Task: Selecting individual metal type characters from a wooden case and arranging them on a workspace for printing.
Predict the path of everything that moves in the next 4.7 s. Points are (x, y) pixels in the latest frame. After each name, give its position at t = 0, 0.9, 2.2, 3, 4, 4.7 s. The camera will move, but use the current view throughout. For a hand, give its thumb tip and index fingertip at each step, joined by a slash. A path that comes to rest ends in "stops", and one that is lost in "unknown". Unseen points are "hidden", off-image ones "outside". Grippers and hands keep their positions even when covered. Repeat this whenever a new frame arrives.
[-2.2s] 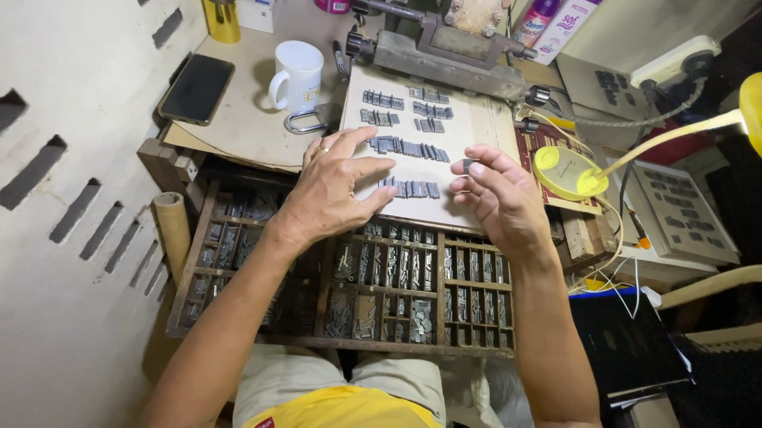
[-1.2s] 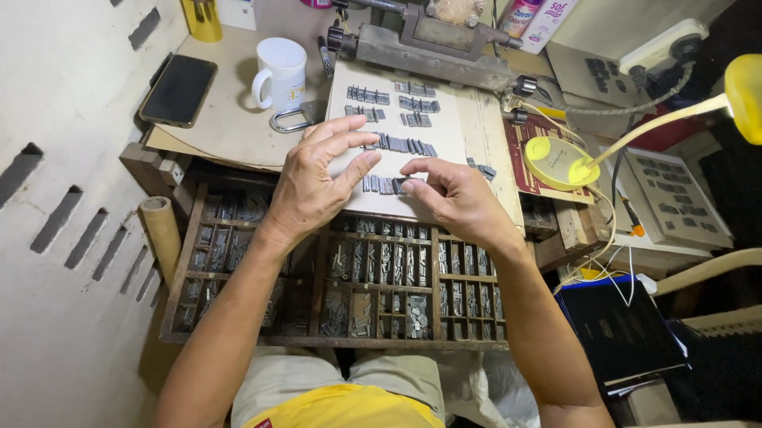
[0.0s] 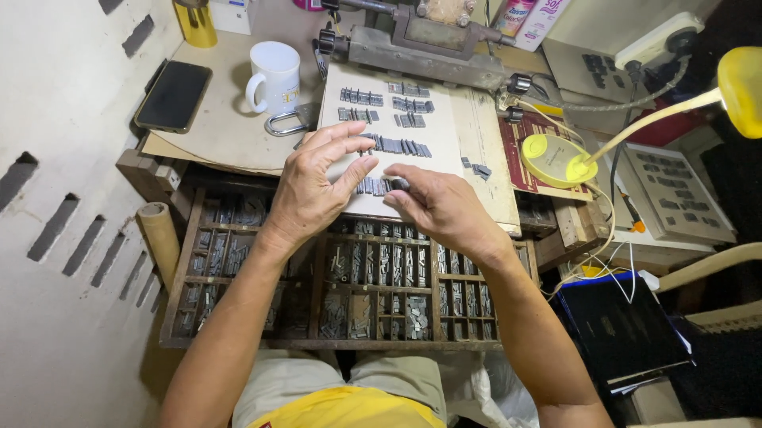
small bunch of metal type pieces: hidden hidden (397, 188) (423, 198) hidden (380, 340)
left hand: (373, 156)/(375, 144) (439, 149)/(447, 142) (262, 337)/(265, 325) (295, 325)/(301, 311) (371, 351)/(388, 336) (384, 345)/(389, 334)
right hand: (391, 191)/(379, 170) (485, 156)/(477, 148) (414, 203)/(398, 173) (428, 208)/(425, 176) (390, 351)/(385, 328) (386, 350)/(391, 337)

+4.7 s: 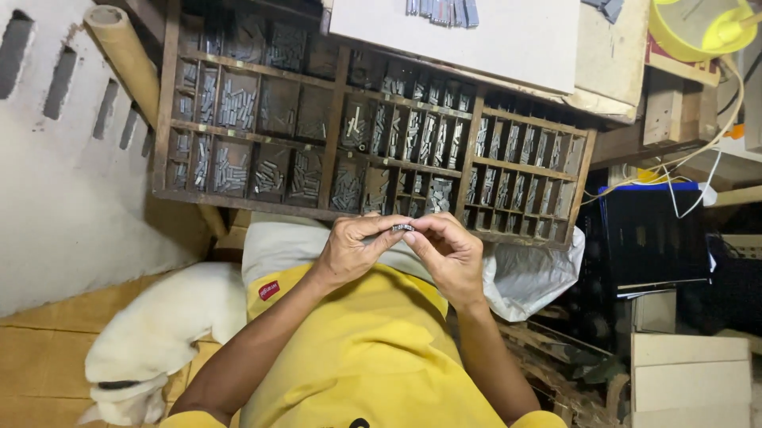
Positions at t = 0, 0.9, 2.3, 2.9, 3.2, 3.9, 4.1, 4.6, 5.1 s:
small bunch of metal type pieces: (402, 227) (402, 229) (394, 223) (391, 223) (386, 225) (390, 219) (398, 220) (401, 229) (389, 217)
left hand: (404, 231)/(412, 220) (405, 232)/(415, 223) (398, 233)/(402, 220) (395, 234)/(400, 221) (391, 235)/(395, 222) (396, 224)/(401, 214) (407, 225)/(413, 214) (404, 231)/(412, 219) (396, 224)/(401, 212)
right hand: (405, 235)/(412, 223) (411, 233)/(415, 227) (504, 186)/(504, 182) (510, 216)/(535, 214) (511, 204)/(517, 199) (492, 181)/(498, 178) (464, 193)/(468, 188) (408, 231)/(409, 221) (467, 208)/(468, 204)

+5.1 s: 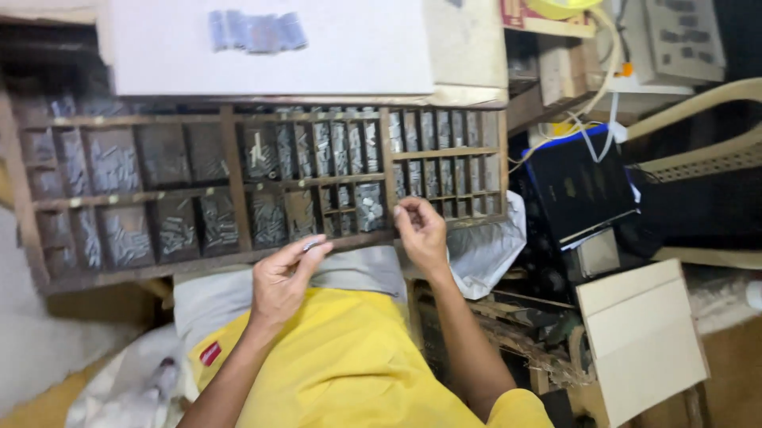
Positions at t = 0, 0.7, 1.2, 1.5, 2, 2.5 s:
small bunch of metal type pieces: (313, 245) (321, 257) (329, 260) stops
left hand: (322, 251)/(325, 237) (331, 255)/(335, 240) (334, 260)/(337, 245) (331, 263)/(336, 246) stops
right hand: (397, 210)/(397, 205) (483, 136)/(486, 129) (334, 267)/(334, 250) (332, 265)/(331, 254) (334, 266)/(336, 256) (337, 266)/(339, 259)

